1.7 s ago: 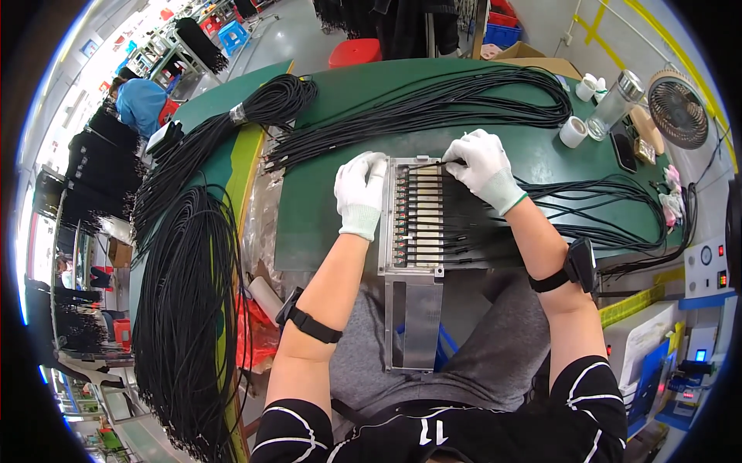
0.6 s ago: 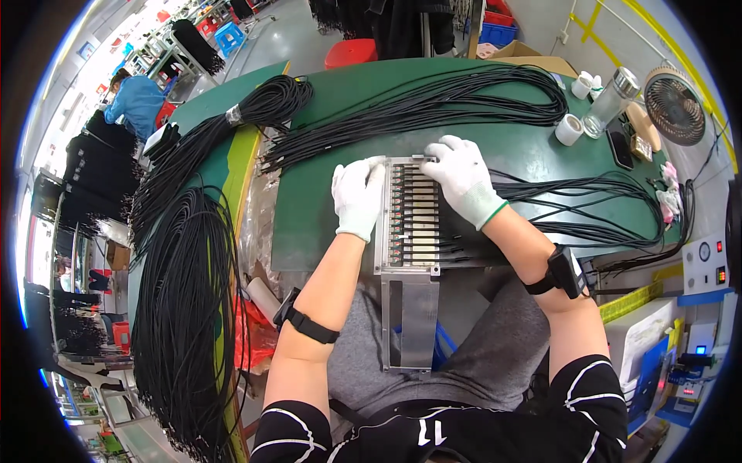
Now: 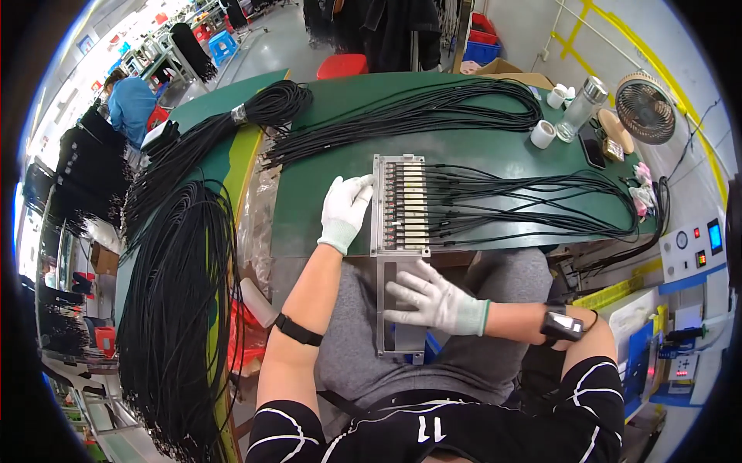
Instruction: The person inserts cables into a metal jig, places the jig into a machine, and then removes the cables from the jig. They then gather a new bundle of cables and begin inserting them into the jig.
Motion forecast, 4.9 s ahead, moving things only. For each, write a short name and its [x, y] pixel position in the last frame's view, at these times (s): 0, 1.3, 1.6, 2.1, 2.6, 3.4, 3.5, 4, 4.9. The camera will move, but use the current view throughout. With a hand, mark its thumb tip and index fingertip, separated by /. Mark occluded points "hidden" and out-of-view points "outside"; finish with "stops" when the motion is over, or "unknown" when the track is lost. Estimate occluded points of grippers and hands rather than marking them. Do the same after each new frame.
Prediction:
metal cable jig with hinged lid: [401, 208] [384, 199] [380, 201] [380, 200] [387, 198] [405, 206] stops
left hand: [366, 191]/[370, 182] [349, 182]/[355, 174] [344, 182]/[349, 174] [344, 183]/[350, 174] [347, 181]/[354, 174] [375, 193]/[378, 183] stops
right hand: [419, 307]/[394, 305] [404, 207]/[412, 195] [402, 210]/[407, 196] [397, 208]/[403, 195] [404, 208]/[410, 195] [436, 214]/[433, 196] stops

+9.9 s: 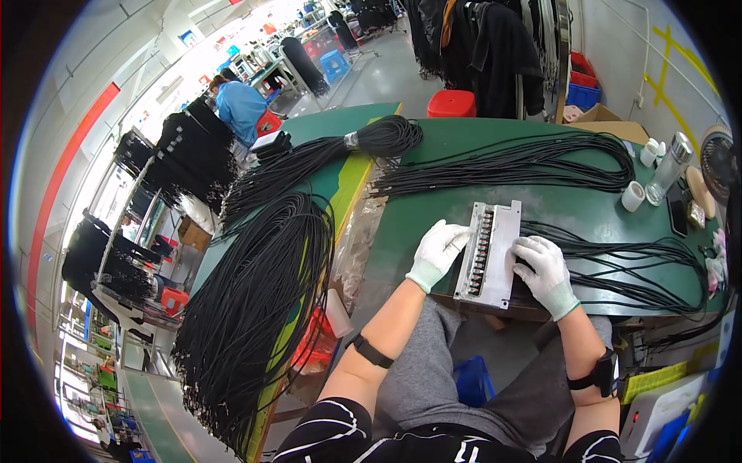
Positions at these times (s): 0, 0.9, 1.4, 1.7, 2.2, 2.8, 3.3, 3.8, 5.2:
metal cable jig with hinged lid: [488, 253] [488, 253] [488, 254] [489, 254] [488, 255] [474, 252] [463, 241] [465, 236] [487, 241]
bundle of black cables: [617, 270] [617, 270] [617, 270] [617, 270] [617, 270] [617, 270] [617, 270] [617, 270] [644, 280]
bundle of black cables: hidden hidden hidden hidden hidden hidden outside outside [521, 358]

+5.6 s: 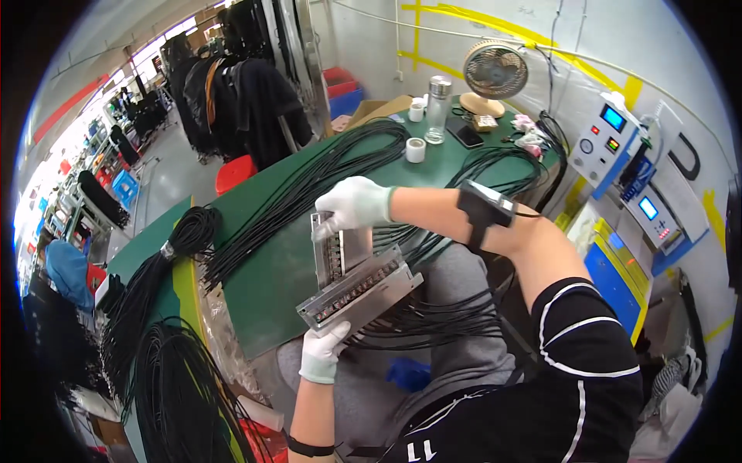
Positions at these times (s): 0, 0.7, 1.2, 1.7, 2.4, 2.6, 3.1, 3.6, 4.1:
metal cable jig with hinged lid: [342, 249] [690, 206] [629, 266] [629, 264] [653, 249] stops
bundle of black cables: [487, 185] [619, 309] [593, 324] [586, 324] [604, 301] stops
metal cable jig with hinged lid: [359, 294] [322, 250] [313, 255] [304, 258] [309, 255] [303, 253] [314, 261] [328, 264] [359, 270]
bundle of black cables: [441, 324] [436, 302] [428, 314] [425, 315] [434, 312] [435, 312] [445, 312] [428, 308] [444, 312]
left hand: [345, 325]/[341, 305] [297, 267]/[300, 256] [287, 269]/[290, 262] [276, 273]/[282, 267] [279, 268]/[286, 264] [274, 267]/[281, 263] [295, 289]/[283, 272] [312, 303]/[281, 288] [279, 297]/[259, 274]
right hand: [318, 243]/[333, 220] [698, 199]/[685, 196] [641, 273]/[638, 282] [636, 275]/[641, 276] [630, 333]/[636, 317] [612, 347]/[628, 326] [629, 257]/[628, 250] [371, 234]/[382, 239] [323, 214]/[317, 217]

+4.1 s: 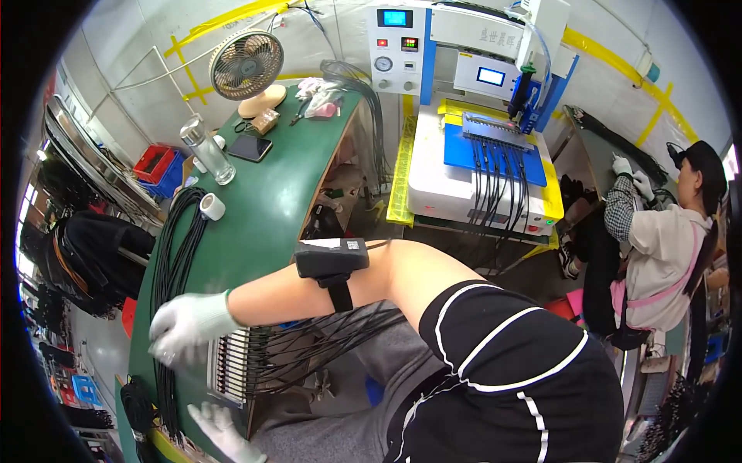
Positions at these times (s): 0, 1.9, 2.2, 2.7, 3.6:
metal cable jig with hinged lid: [232, 365] [247, 356] [249, 356] [253, 356] [216, 374]
bundle of black cables: [325, 345] [284, 370] [289, 377] [294, 379] [237, 402]
left hand: [213, 415]/[192, 405] [263, 399]/[215, 384] [263, 400]/[214, 386] [265, 400]/[216, 385] [171, 435]/[180, 430]
right hand: [167, 356]/[172, 351] [282, 370]/[290, 380] [285, 373]/[294, 383] [288, 377]/[298, 388] [327, 318]/[314, 313]

